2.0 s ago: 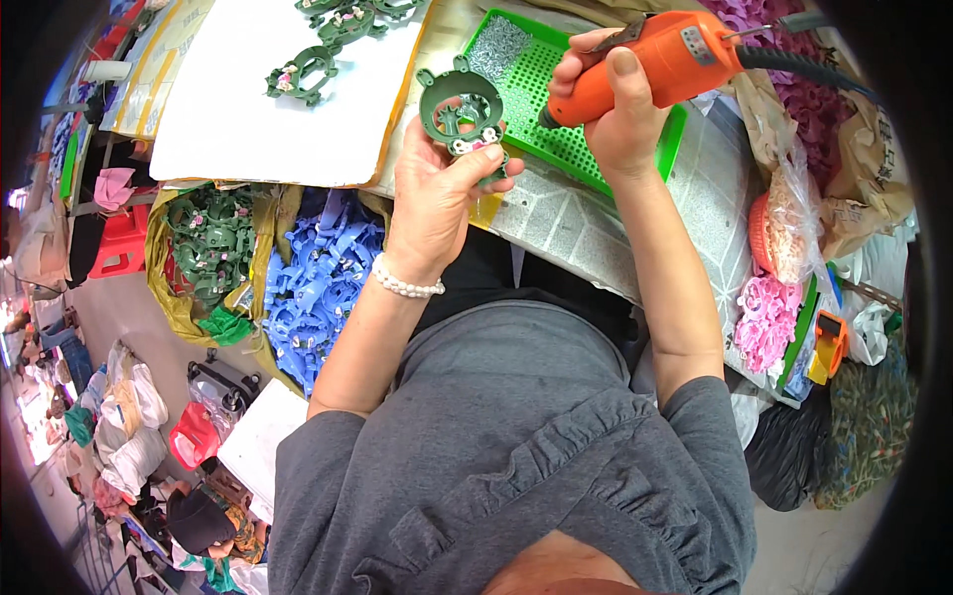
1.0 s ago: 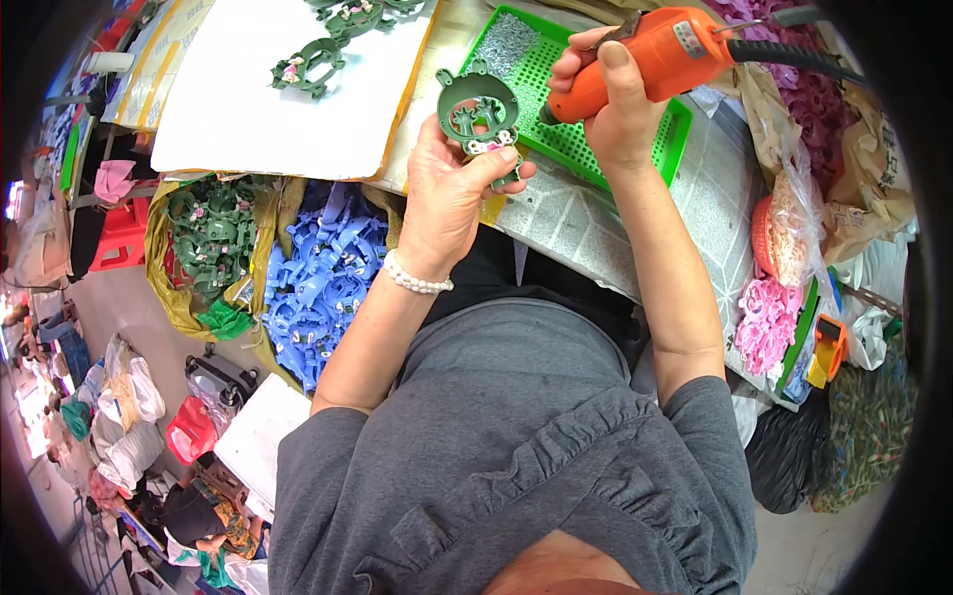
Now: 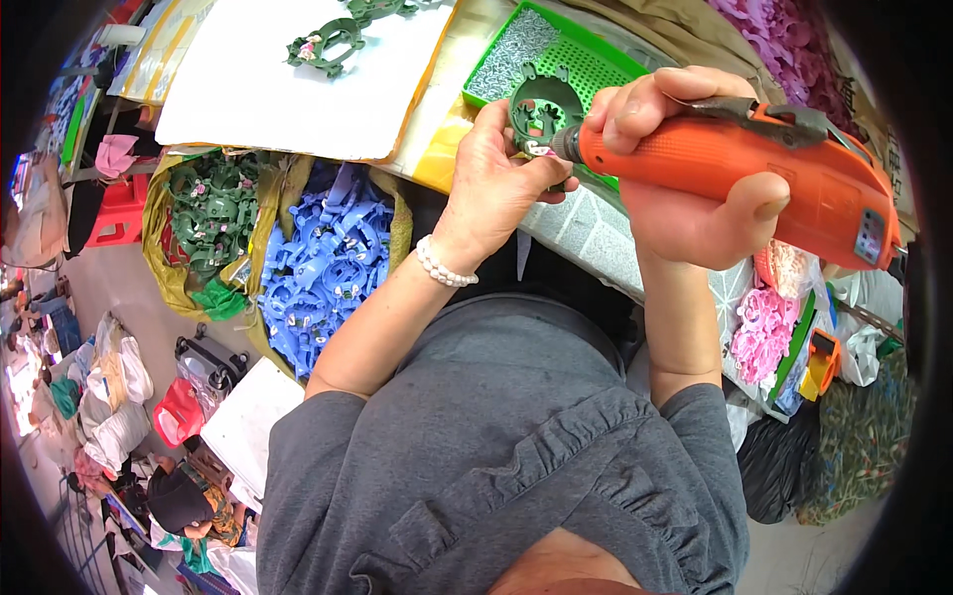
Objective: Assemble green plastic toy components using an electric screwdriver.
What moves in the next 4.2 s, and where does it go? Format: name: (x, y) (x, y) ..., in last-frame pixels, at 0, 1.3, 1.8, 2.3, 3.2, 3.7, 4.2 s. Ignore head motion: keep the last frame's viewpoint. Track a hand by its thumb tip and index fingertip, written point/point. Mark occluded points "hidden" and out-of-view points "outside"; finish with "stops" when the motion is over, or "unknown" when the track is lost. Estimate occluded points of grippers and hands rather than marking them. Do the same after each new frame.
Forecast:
orange electric screwdriver: (737, 171) (731, 145) (733, 125) (723, 88) (664, 50) (659, 54) (718, 70)
green plastic ring-shaped toy part: (545, 115) (165, 210) hidden hidden hidden hidden hidden
green plastic ring-shaped toy part: (328, 46) (328, 46) (328, 46) (313, 75) (459, 117) (480, 115) (491, 107)
left hand: (571, 162)/(548, 124) (189, 188)/(145, 222) (301, 54)/(264, 29) (314, 85)/(288, 82) (456, 115)/(470, 102) (480, 134)/(489, 103) (514, 144)/(494, 102)
right hand: (809, 241)/(683, 76) (783, 169)/(690, 70) (766, 135)/(687, 67) (720, 63)/(683, 45) (636, 25)/(609, 24) (630, 29)/(604, 28) (732, 55)/(655, 18)

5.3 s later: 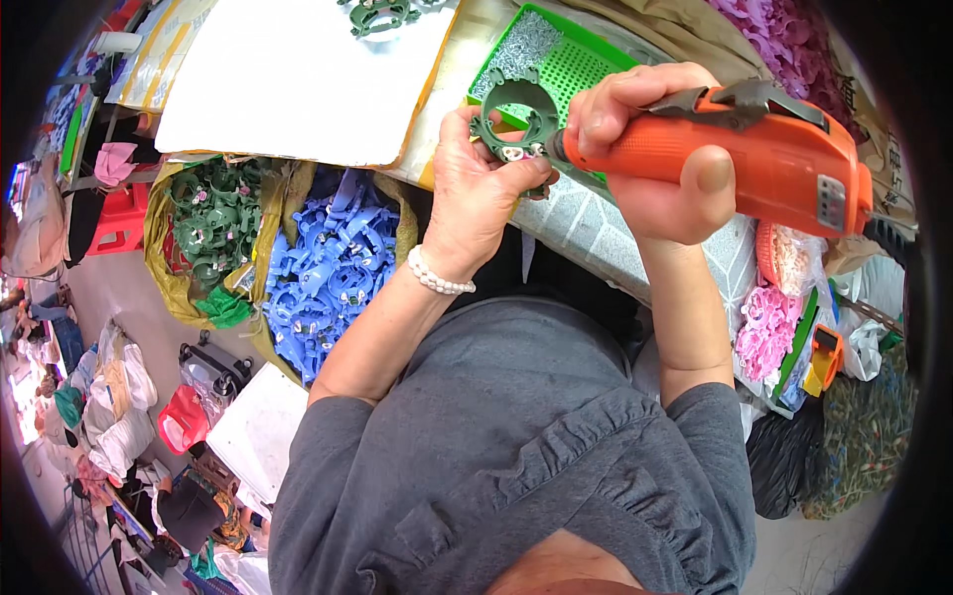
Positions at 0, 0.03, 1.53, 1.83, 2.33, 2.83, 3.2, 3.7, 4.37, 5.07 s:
orange electric screwdriver: (715, 152) (712, 147) (659, 70) (657, 72) (661, 72) (703, 79) (657, 74) (659, 72) (657, 73) (722, 195)
green plastic ring-shaped toy part: (517, 122) (514, 122) (485, 114) (490, 115) (494, 118) (499, 119) (493, 121) (494, 125) (497, 126) (522, 123)
left hand: (543, 160)/(509, 110) (540, 159)/(505, 110) (514, 155)/(470, 102) (515, 156)/(483, 104) (518, 157)/(484, 112) (518, 156)/(491, 112) (513, 157)/(486, 114) (514, 161)/(487, 116) (516, 160)/(490, 118) (543, 164)/(517, 114)
right hand: (750, 180)/(635, 85) (748, 176)/(630, 86) (643, 47)/(607, 37) (638, 48)/(603, 39) (641, 49)/(608, 39) (702, 59)/(634, 33) (642, 49)/(608, 39) (644, 48)/(610, 38) (641, 46)/(609, 41) (828, 307)/(703, 91)

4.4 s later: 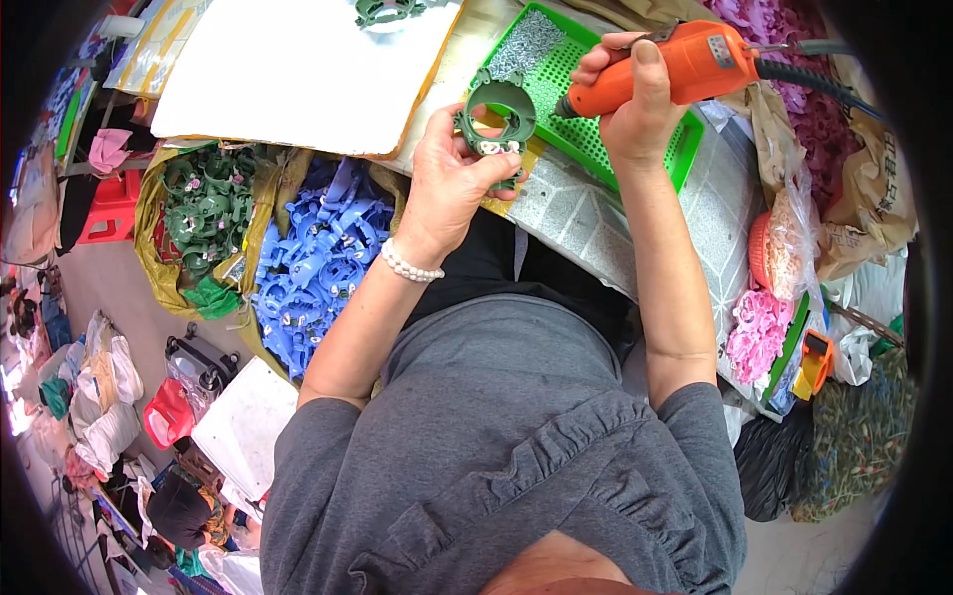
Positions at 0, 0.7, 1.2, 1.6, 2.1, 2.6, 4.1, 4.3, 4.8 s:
orange electric screwdriver: (660, 73) (725, 185) (712, 175) (698, 194) (733, 191) (735, 176) (744, 128) (728, 107) (680, 99)
green plastic ring-shaped toy part: (497, 119) (523, 117) (536, 120) (545, 131) (243, 148) (192, 225) hidden hidden hidden
green plastic ring-shaped toy part: (384, 10) (384, 10) (384, 10) (384, 10) (384, 10) (384, 10) (385, 54) (376, 59) (361, 85)
left hand: (515, 154)/(491, 111) (543, 157)/(519, 108) (563, 159)/(534, 111) (556, 173)/(531, 123) (279, 157)/(238, 148) (210, 220)/(180, 240) (367, 50)/(392, 7) (366, 51)/(380, 23) (358, 75)/(364, 63)
right hand: (645, 45)/(613, 40) (828, 296)/(709, 83) (802, 247)/(663, 87) (806, 288)/(684, 101) (816, 258)/(721, 100) (782, 203)/(691, 108) (767, 130)/(695, 71) (731, 99)/(661, 59) (667, 92)/(608, 63)

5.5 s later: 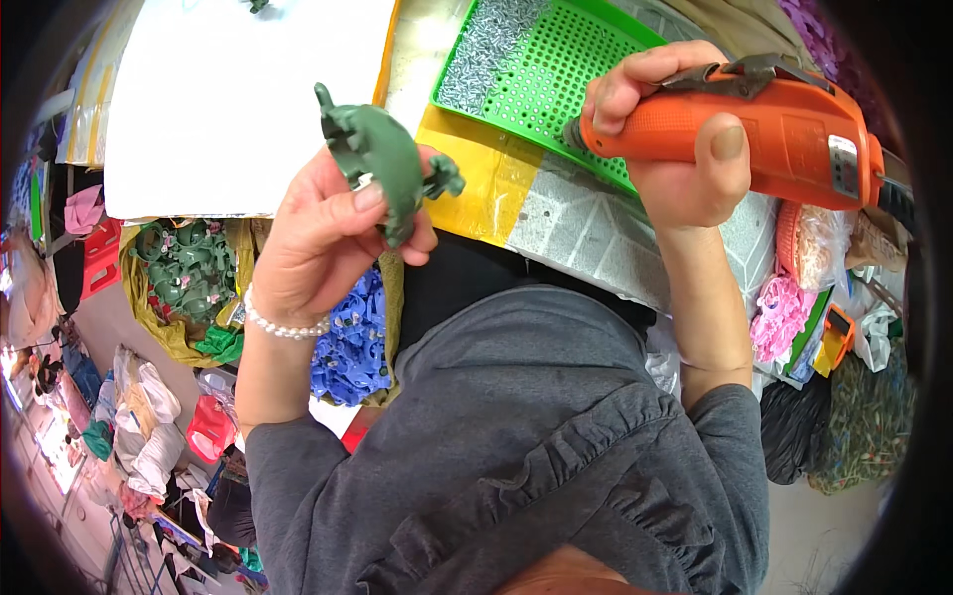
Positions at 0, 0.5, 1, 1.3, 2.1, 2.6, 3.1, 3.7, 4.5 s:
orange electric screwdriver: (730, 131) (774, 172) (763, 358) (742, 392) (773, 379) (721, 74) (716, 78) (741, 93) (721, 81)
green plastic ring-shaped toy part: (381, 161) (446, 158) (489, 158) (490, 170) (493, 174) (473, 148) (480, 151) (482, 151) (489, 162)
left hand: (369, 191)/(408, 135) (465, 209)/(456, 138) (525, 205)/(484, 151) (530, 218)/(486, 165) (535, 216)/(484, 172) (499, 183)/(469, 141) (503, 189)/(474, 147) (516, 190)/(476, 145) (520, 201)/(481, 154)
right hand: (747, 136)/(638, 56) (852, 251)/(738, 73) (819, 503)/(831, 315) (793, 502)/(756, 343) (826, 451)/(780, 276) (707, 51)/(635, 13) (698, 48)/(633, 13) (746, 67)/(666, 16) (717, 40)/(675, 13)

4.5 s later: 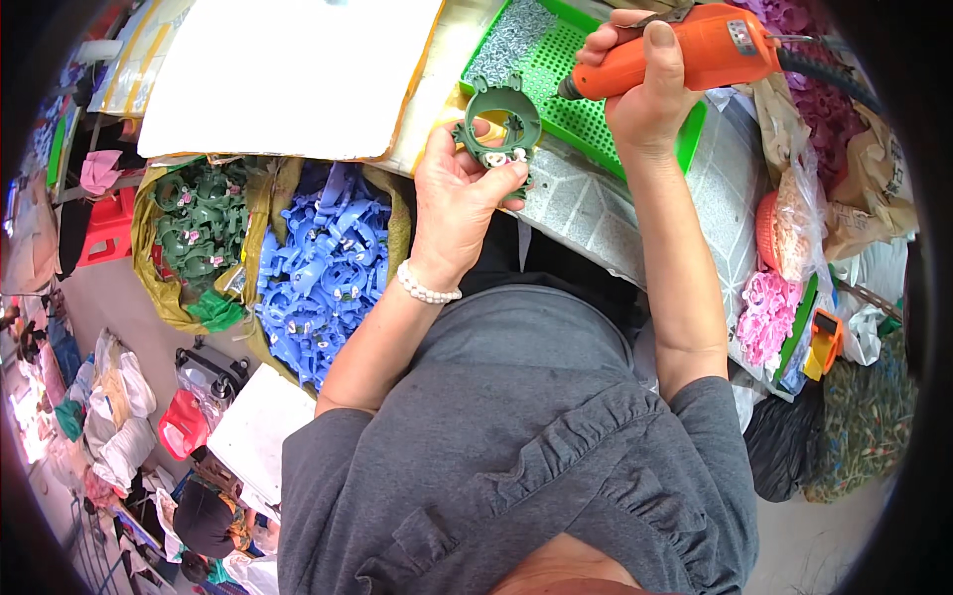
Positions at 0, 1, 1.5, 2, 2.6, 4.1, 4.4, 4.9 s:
orange electric screwdriver: (673, 57) (739, 105) (680, 71) (673, 68) (698, 76) (681, 197) (684, 191) (746, 132)
green plastic ring-shaped toy part: (500, 128) (499, 132) (486, 124) (496, 131) (494, 131) (511, 130) (538, 131) (209, 160)
left hand: (523, 165)/(493, 129) (531, 170)/(500, 133) (507, 160)/(478, 125) (513, 166)/(487, 130) (518, 167)/(489, 133) (542, 157)/(505, 146) (553, 165)/(523, 148) (246, 168)/(211, 167)
right hand: (662, 24)/(639, 16) (811, 134)/(704, 31) (674, 48)/(631, 26) (694, 65)/(654, 34) (699, 41)/(664, 24) (722, 249)/(610, 108) (752, 241)/(644, 106) (824, 172)/(705, 40)

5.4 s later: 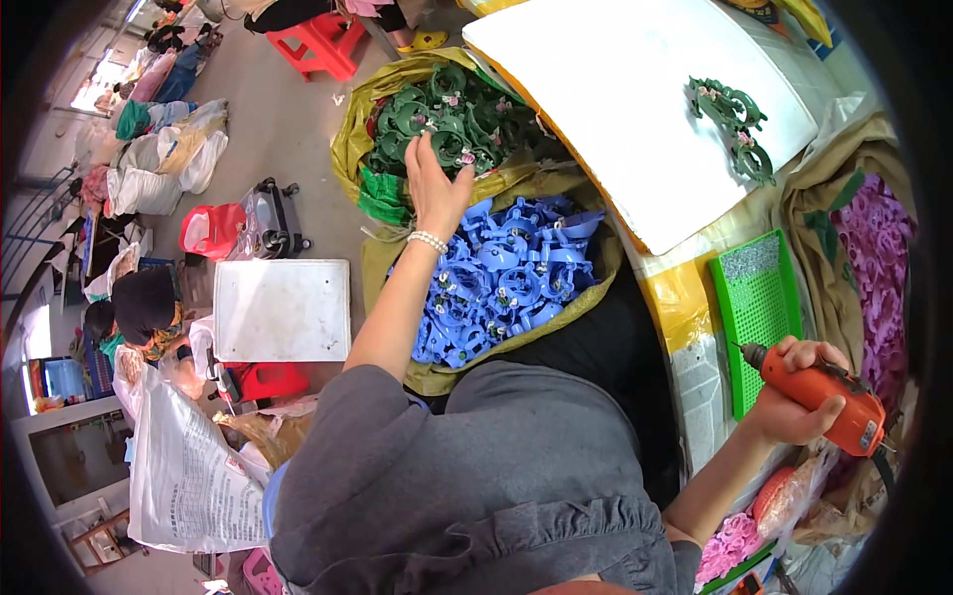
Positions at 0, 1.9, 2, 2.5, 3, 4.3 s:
orange electric screwdriver: (819, 393) (809, 416) (812, 418) (821, 414) (825, 404) (824, 402)
left hand: (468, 168)/(428, 137) (459, 119)/(437, 109) (455, 133)/(432, 127) (518, 88)/(507, 79) (700, 88)/(704, 78) (717, 82)/(716, 76)
right hand: (839, 405)/(827, 345) (826, 418)/(819, 373) (827, 418)/(820, 374) (830, 414)/(825, 372) (830, 403)/(824, 361) (827, 396)/(821, 363)

